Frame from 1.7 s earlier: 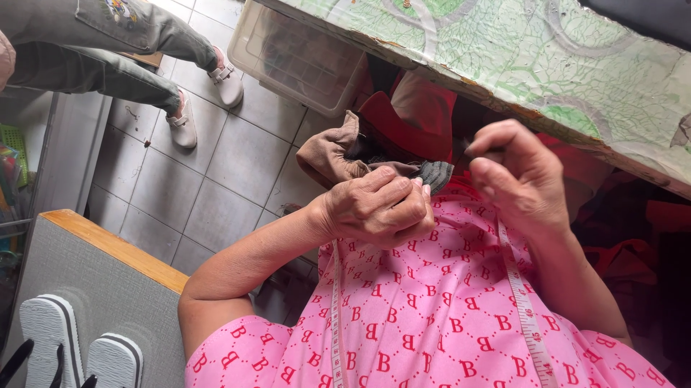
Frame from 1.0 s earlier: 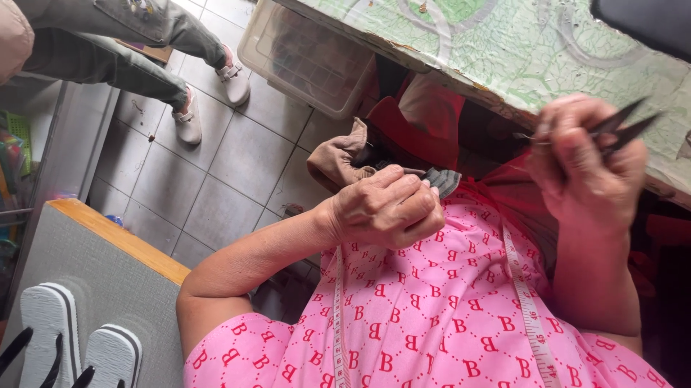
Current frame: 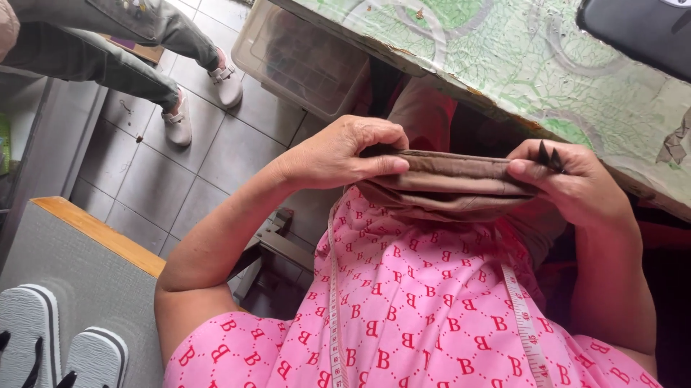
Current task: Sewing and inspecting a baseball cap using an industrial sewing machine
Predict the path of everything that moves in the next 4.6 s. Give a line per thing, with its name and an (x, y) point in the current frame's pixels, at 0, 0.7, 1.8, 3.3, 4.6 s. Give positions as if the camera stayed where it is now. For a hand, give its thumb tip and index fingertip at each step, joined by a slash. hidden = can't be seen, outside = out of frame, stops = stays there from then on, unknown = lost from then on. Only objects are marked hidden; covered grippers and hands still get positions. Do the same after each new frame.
brown baseball cap: (448, 185) (454, 213) (475, 208) (469, 202) (481, 208)
purple thread snips with black blades: (552, 161) (538, 197) (592, 177) (564, 167) (589, 191)
left hand: (407, 168)/(397, 165) (460, 187)/(458, 187) (457, 180)/(450, 179) (491, 168)/(501, 167) (454, 185)/(451, 180)
right hand: (512, 165)/(509, 177) (496, 191)/(493, 187) (543, 182)/(531, 179) (515, 164)/(513, 156) (545, 190)/(542, 192)

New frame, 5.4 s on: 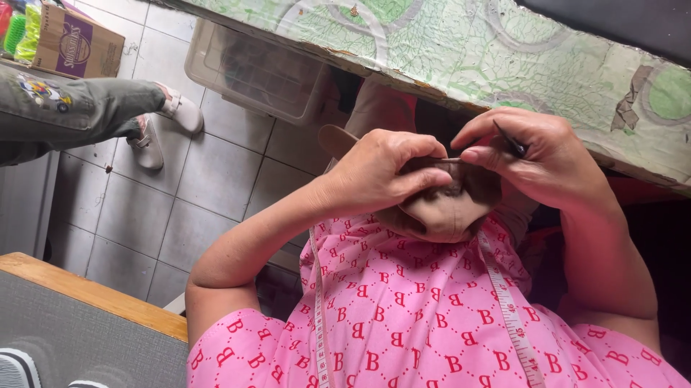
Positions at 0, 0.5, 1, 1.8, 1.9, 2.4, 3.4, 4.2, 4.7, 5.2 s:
brown baseball cap: (443, 202) (452, 197) (439, 189) (418, 203) (402, 200) (459, 211) (645, 107) (610, 104) (485, 85) (484, 83)
purple thread snips with black blades: (513, 143) (600, 114) outside outside stops
left hand: (448, 178)/(444, 168) (438, 181)/(425, 185) (423, 163)/(427, 160) (408, 169)/(420, 170) (386, 164)/(401, 163) (402, 154)/(427, 176) (430, 42)/(457, 37) (495, 190)/outside (567, 181)/(561, 7) (390, 58)/(430, 72)
right hand: (463, 155)/(463, 153) (647, 87)/(644, 109) (615, 98)/(658, 45) (503, 233)/(458, 197) (490, 223)/(461, 192) (560, 173)/(546, 155) outside (638, 183)/(687, 116) (469, 190)/(636, 133) (517, 148)/(555, 95)

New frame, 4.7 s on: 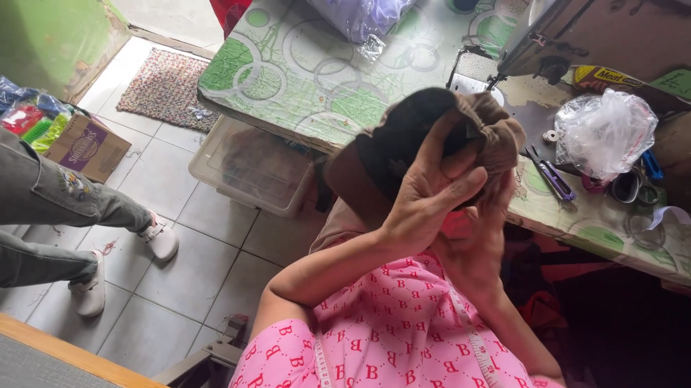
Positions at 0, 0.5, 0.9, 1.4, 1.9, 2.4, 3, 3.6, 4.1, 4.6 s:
brown baseball cap: (432, 145) (432, 153) (443, 164) (467, 169) (470, 152) (471, 165) (473, 164) (469, 159) (442, 139) (430, 144)
left hand: (478, 177)/(459, 108) (378, 136)/(401, 143) (401, 162)/(423, 162) (409, 171)/(444, 165) (438, 206)/(435, 158) (401, 162)/(406, 168) (400, 164)/(420, 147) (386, 146)/(422, 134) (366, 135)/(407, 118) (381, 131)/(407, 127)
right hand: (432, 218)/(513, 172) (459, 197)/(472, 163) (444, 214)/(435, 200) (518, 183)/(513, 174) (551, 178)/(533, 164) (523, 185)/(519, 183) (538, 190)/(533, 176) (562, 173)/(526, 148) (509, 173)/(498, 165) (476, 185)/(458, 188)

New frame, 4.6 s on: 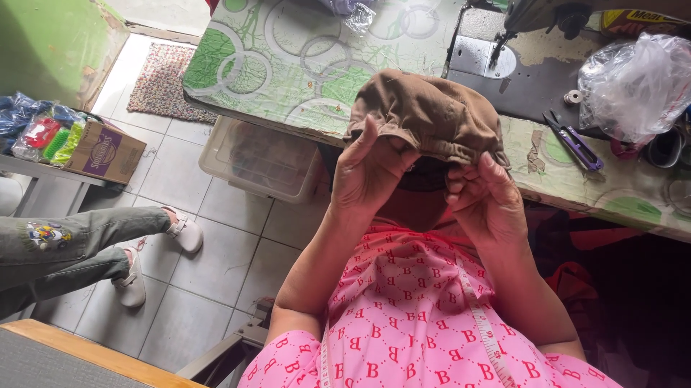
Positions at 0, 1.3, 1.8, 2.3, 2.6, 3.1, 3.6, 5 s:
brown baseball cap: (428, 124) (459, 160) (460, 188) (488, 182) (486, 119) (420, 116) (431, 110) (410, 83)
left hand: (369, 117)/(396, 110) (452, 191)/(458, 178) (494, 222)/(496, 174) (465, 178)/(490, 167) (415, 88)/(483, 92) (387, 82)/(400, 78) (316, 88)/(336, 79) (360, 148)/(352, 122)
right hand: (485, 162)/(465, 167) (671, 321)/(677, 308) (523, 171)/(526, 169) (671, 212)/(644, 174) (494, 212)/(506, 173) (429, 208)/(410, 196) (551, 156)/(525, 137) (520, 113)/(521, 102)

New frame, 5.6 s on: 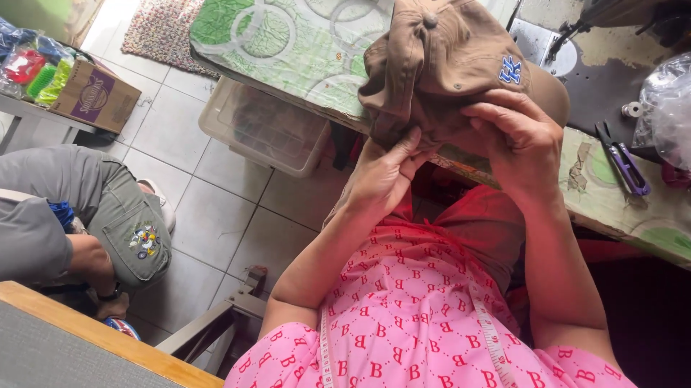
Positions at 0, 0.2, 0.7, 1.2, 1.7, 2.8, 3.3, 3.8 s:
brown baseball cap: (453, 73) (455, 78) (467, 85) (478, 84) (486, 83) (484, 86) stops
purple thread snips with black blades: (624, 161) (624, 161) (624, 161) (624, 161) (645, 179) (493, 153) (486, 149) (525, 164)
left hand: (421, 133)/(417, 111) (420, 133)/(415, 110) (420, 186)/(402, 196) (468, 137)/(479, 131) (459, 140)/(472, 141) (455, 138)/(456, 135) (461, 138)/(460, 135) (367, 145)/(356, 121)
right hand: (473, 115)/(467, 112) (458, 132)/(469, 126) (489, 125)/(492, 128) (624, 171)/(642, 151) (662, 193)/(647, 184) (488, 154)/(500, 136) (484, 149)/(488, 136) (498, 145)/(527, 116)

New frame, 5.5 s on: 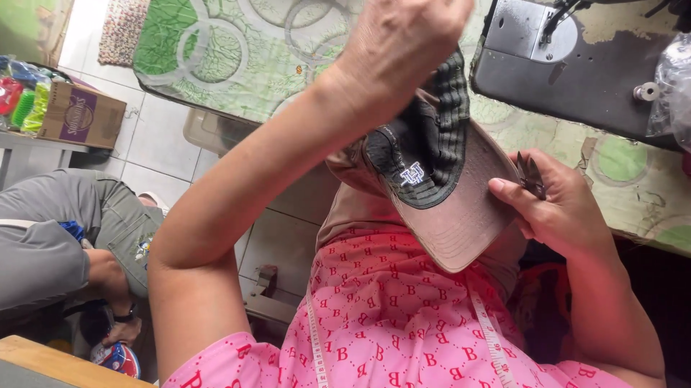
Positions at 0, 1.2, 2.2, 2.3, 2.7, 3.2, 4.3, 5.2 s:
brown baseball cap: (426, 162) (417, 140) (419, 143) (419, 144) (414, 152) (447, 187) (549, 372) outside
purple thread snips with black blades: (530, 177) (480, 129) (550, 97) stops
right hand: (495, 183)/(502, 182) (475, 124)/(472, 96) (492, 79)/(515, 23) (453, 93)/(478, 27) (465, 134)/(459, 104) (502, 169)/(502, 147) (662, 221)/(630, 146) outside

